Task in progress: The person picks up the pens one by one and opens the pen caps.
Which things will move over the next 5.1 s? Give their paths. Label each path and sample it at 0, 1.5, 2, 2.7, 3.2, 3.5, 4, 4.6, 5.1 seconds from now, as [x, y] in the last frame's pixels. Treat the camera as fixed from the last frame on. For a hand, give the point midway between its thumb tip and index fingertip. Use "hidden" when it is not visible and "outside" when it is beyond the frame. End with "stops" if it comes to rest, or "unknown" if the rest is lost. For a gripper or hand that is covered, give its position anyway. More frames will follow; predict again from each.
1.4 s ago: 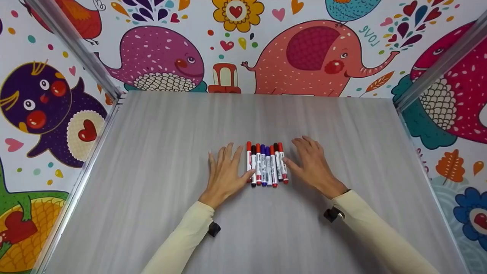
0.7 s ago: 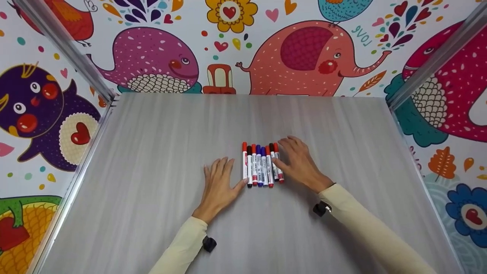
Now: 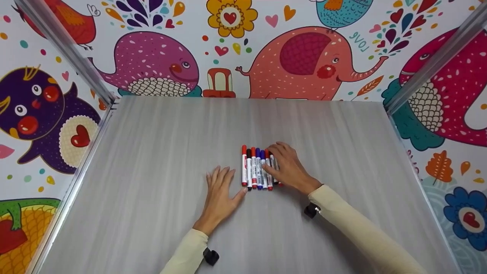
white marker with red end: [244, 168] [244, 168] [244, 168] [244, 168] [245, 173] [249, 177] [255, 180] [254, 181] [249, 185]
red marker cap: [244, 149] [244, 149] [244, 149] [243, 151] [244, 152] [247, 154] [253, 157] [258, 157] [261, 162]
left hand: [241, 183] [243, 183] [244, 184] [244, 184] [244, 184] [249, 186] [256, 188] [257, 182] [256, 183]
right hand: [264, 162] [246, 160] [243, 159] [241, 159] [241, 160] [244, 162] [250, 163] [251, 163] [255, 171]

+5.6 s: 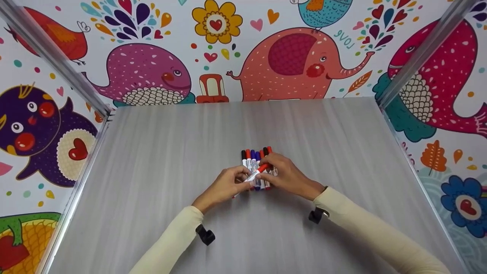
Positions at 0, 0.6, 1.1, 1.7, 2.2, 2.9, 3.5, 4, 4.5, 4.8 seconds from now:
white marker with red end: [249, 180] [249, 175] [250, 175] [252, 179] [252, 180] [252, 181] [252, 182] [253, 184] [228, 175] [224, 172]
red marker cap: [263, 168] [268, 172] [270, 175] [270, 176] [270, 177] [269, 179] [269, 180] [268, 183] [293, 165] [301, 159]
left hand: [254, 184] [254, 180] [256, 180] [262, 184] [263, 185] [263, 185] [262, 188] [263, 188] [241, 180] [233, 174]
right hand: [258, 176] [260, 179] [261, 182] [261, 184] [261, 185] [260, 186] [260, 187] [261, 188] [285, 173] [294, 166]

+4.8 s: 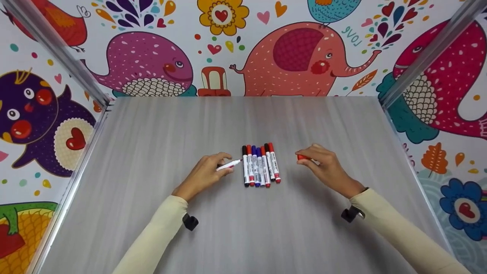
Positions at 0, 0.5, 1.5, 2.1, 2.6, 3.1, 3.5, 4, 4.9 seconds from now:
white marker with red end: [224, 167] [220, 164] [221, 160] [222, 156] [222, 156] [219, 155] [218, 156] [217, 157] [214, 161]
red marker cap: [303, 157] [302, 158] [294, 157] [291, 154] stops
left hand: [233, 170] [227, 169] [226, 164] [227, 161] [227, 160] [224, 159] [222, 158] [222, 160] [237, 180]
right hand: [296, 164] [298, 163] [290, 163] [287, 159] [288, 157] [290, 157] [291, 155] [290, 153] [272, 154]

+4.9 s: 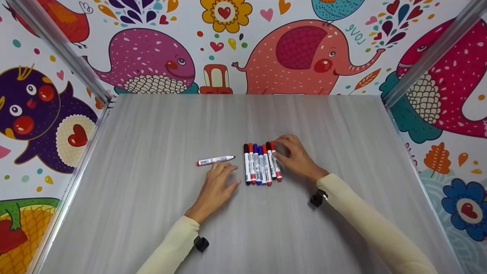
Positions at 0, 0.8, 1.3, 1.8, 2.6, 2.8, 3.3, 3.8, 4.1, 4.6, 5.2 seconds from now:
white marker with black end: [247, 167] [247, 167] [247, 167] [247, 167] [247, 167] [247, 167] [247, 168] [252, 175] [254, 182] [251, 186] [248, 184]
black marker cap: [246, 148] [246, 148] [246, 148] [246, 148] [246, 148] [246, 148] [246, 149] [249, 151] [250, 155] [255, 160] [261, 173]
left hand: [239, 178] [246, 185] [249, 184] [248, 182] [248, 181] [248, 180] [246, 182] [251, 185] [255, 189] stops
right hand: [273, 152] [260, 155] [251, 155] [247, 155] [244, 155] [244, 155] [244, 155] [247, 157] [248, 160] [252, 164] [256, 178]

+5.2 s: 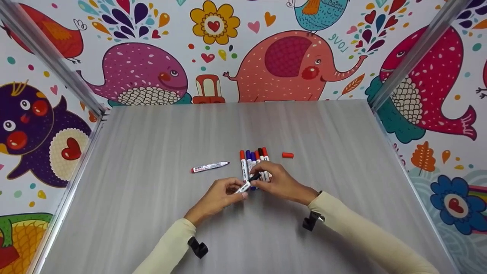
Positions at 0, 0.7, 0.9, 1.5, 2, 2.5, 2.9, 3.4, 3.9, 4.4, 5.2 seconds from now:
white marker with black end: [243, 189] [247, 186] [248, 184] [250, 185] [252, 187] [251, 186] [250, 188] [238, 186] [229, 183] [220, 181] [217, 180]
black marker cap: [255, 177] [266, 184] [266, 183] [267, 182] [269, 183] [270, 185] [269, 186] [279, 173] [284, 171] [287, 169] [290, 166]
left hand: [247, 195] [254, 192] [256, 189] [259, 191] [260, 193] [261, 193] [261, 196] [249, 187] [235, 187] [222, 185] [220, 184]
right hand: [250, 183] [259, 190] [258, 190] [256, 191] [257, 192] [258, 192] [258, 192] [272, 180] [278, 177] [284, 176] [288, 171]

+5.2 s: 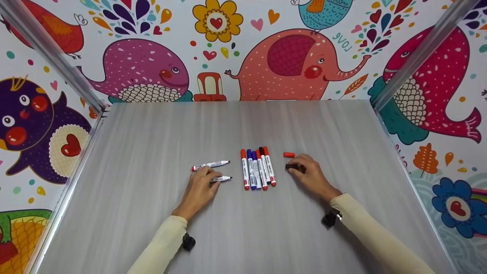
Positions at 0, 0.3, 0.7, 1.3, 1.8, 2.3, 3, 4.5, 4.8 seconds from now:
white marker with black end: [218, 179] [218, 179] [215, 177] [216, 175] [217, 173] [217, 172] [217, 171] [210, 171] [210, 171]
left hand: [220, 183] [219, 182] [217, 181] [218, 178] [219, 177] [219, 176] [220, 174] [240, 187] [242, 187]
right hand: [289, 171] [288, 168] [288, 166] [288, 165] [287, 165] [287, 165] [288, 163] [259, 162] [255, 163]

